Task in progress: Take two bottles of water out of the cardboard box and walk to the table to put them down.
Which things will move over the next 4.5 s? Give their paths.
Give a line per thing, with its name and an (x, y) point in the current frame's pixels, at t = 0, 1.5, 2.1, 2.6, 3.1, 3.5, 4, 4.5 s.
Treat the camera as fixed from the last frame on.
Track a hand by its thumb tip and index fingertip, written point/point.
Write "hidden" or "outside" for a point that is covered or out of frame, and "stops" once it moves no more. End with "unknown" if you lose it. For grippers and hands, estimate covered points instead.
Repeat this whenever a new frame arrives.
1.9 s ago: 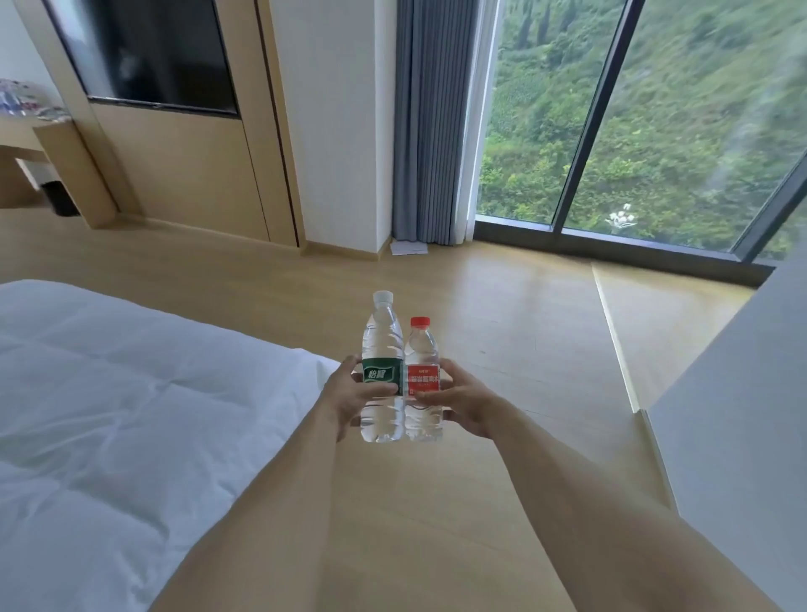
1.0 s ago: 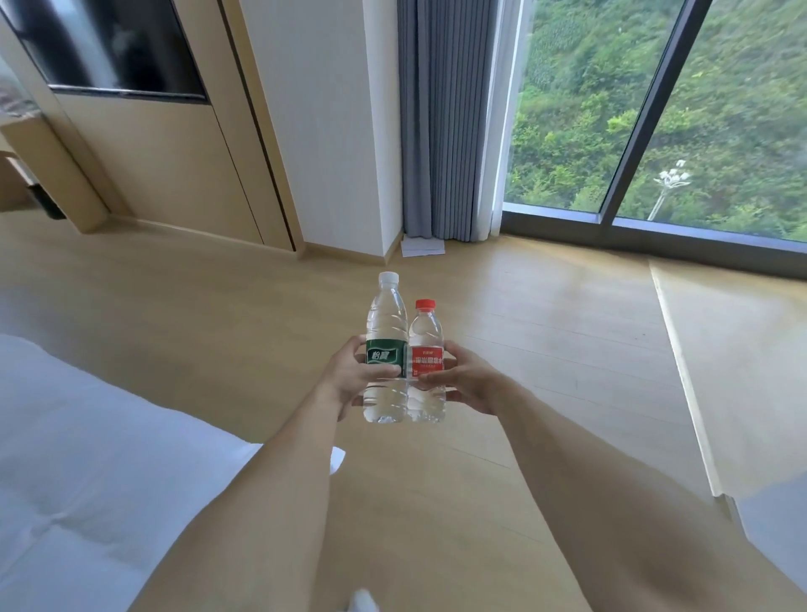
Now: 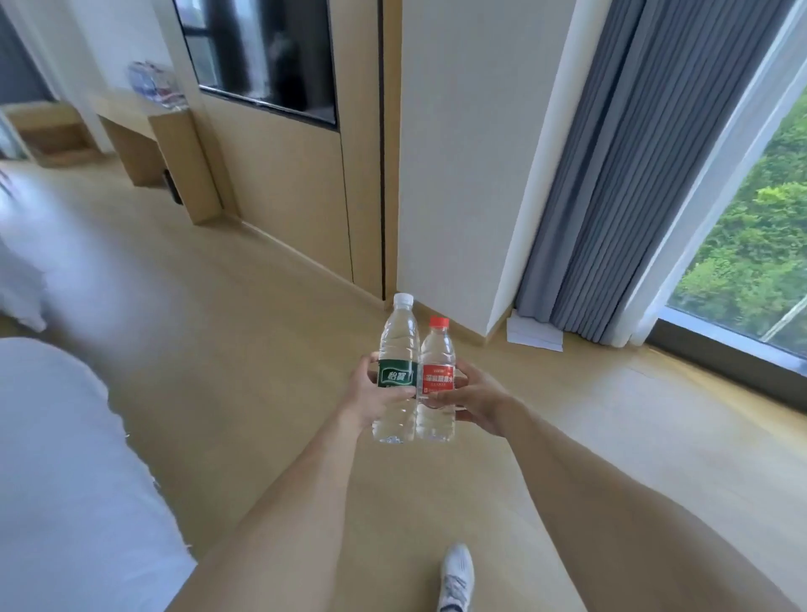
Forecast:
green-label water bottle with white cap: (397, 371) (200, 194) (143, 173) (102, 153) (59, 138) (48, 132) (35, 116) (44, 116)
small red-label water bottle with red cap: (436, 380) (226, 197) (167, 177) (124, 157) (81, 140) (69, 134) (53, 117) (61, 117)
left hand: (417, 391)/(387, 358) (213, 198)/(194, 191) (155, 177)/(137, 172) (115, 156)/(96, 153) (69, 139)/(54, 138) (57, 134)/(43, 131) (45, 118)/(28, 116) (51, 118)/(41, 117)
right hand: (428, 408)/(433, 368) (224, 205)/(220, 195) (167, 181)/(162, 177) (126, 161)/(120, 158) (80, 145)/(79, 142) (67, 138)/(66, 136) (52, 120)/(49, 120) (58, 120)/(60, 120)

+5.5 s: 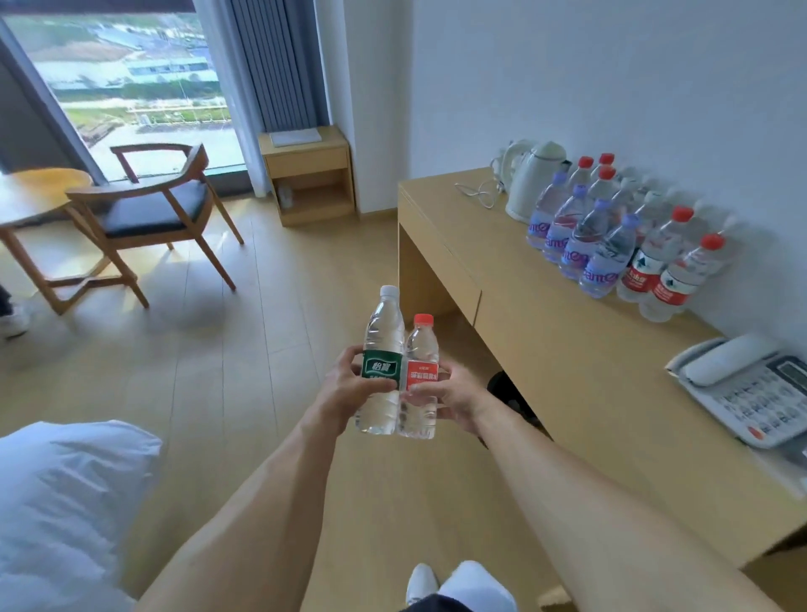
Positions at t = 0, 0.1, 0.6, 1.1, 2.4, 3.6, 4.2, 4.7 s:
green-label water bottle with white cap: (382, 363) (393, 336) (509, 282) (590, 280) (609, 288) (631, 265) stops
small red-label water bottle with red cap: (421, 377) (430, 347) (537, 298) (610, 293) (632, 302) (627, 293) (657, 284) (660, 284)
left hand: (394, 387)/(376, 351) (406, 356)/(387, 323) (514, 296)/(509, 269) (577, 286)/(596, 268) (598, 294)/(616, 271) (638, 256)/(669, 224) (652, 248)/(678, 223) (653, 246)/(672, 222)
right hand: (407, 397)/(414, 368) (417, 364)/(424, 337) (521, 304)/(538, 288) (584, 294)/(618, 289) (610, 298)/(643, 295) (627, 292)/(653, 279) (655, 280)/(681, 273) (656, 277)/(684, 276)

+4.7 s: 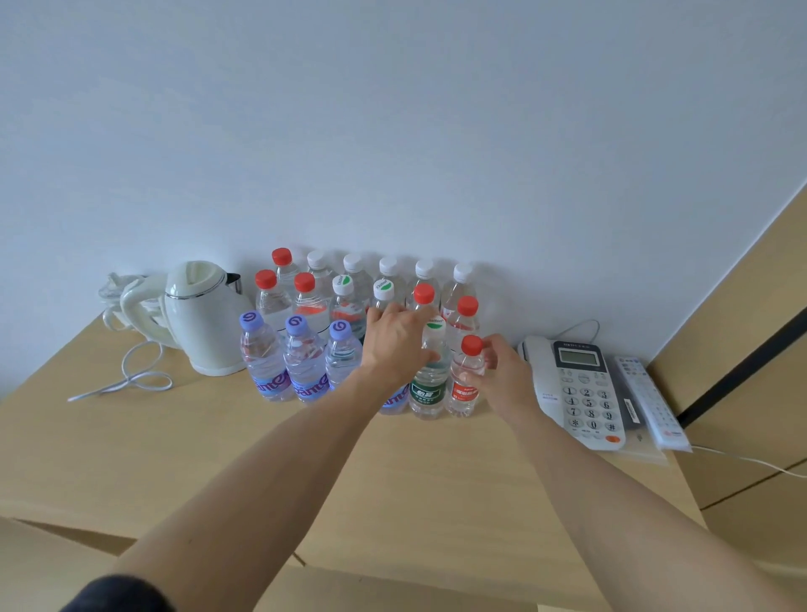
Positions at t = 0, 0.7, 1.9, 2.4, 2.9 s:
left hand: (436, 352)/(428, 313) (437, 349)/(418, 327) (396, 355)/(384, 323) stops

